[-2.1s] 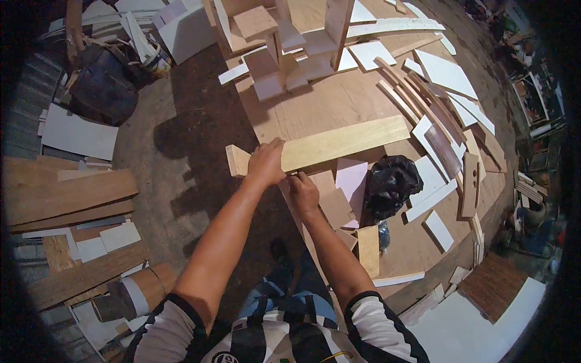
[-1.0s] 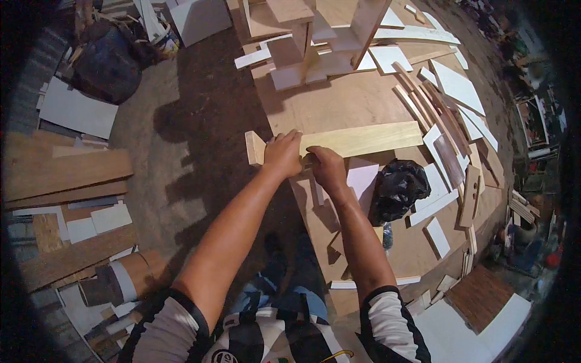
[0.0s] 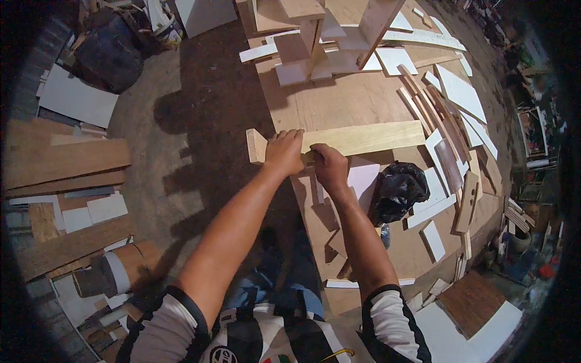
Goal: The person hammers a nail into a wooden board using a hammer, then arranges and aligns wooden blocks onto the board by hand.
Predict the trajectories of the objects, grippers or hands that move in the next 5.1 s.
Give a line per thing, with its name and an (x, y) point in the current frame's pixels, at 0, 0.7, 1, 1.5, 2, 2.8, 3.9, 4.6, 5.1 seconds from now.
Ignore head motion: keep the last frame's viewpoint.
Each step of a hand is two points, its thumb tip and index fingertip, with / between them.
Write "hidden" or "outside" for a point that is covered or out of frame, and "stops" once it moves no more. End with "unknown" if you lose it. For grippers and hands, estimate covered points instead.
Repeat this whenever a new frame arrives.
right hand: (315, 154)/(313, 145) (316, 154)/(313, 148) (334, 153)/(336, 151) (304, 170)/(312, 164) (304, 168)/(309, 172) (305, 168)/(310, 171) (308, 154)/(305, 139) (325, 160)/(326, 152) (321, 152)/(321, 149)

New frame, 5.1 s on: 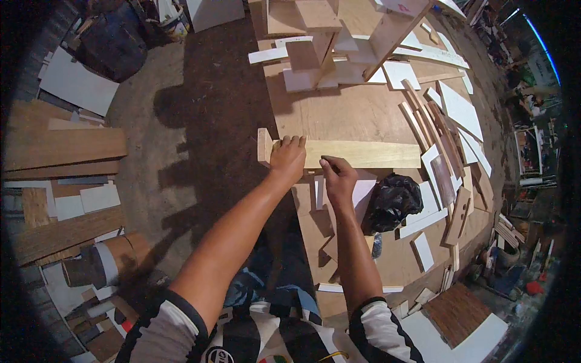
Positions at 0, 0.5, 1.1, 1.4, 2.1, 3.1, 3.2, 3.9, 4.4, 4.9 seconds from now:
right hand: (324, 161)/(324, 158) (316, 159)/(316, 156) (314, 166)/(314, 160) (313, 166)/(314, 162) (314, 164)/(316, 164) (315, 162)/(318, 162) (315, 163)/(318, 162) (363, 238)/(369, 236) (365, 225)/(374, 231) (406, 219)/(406, 220)

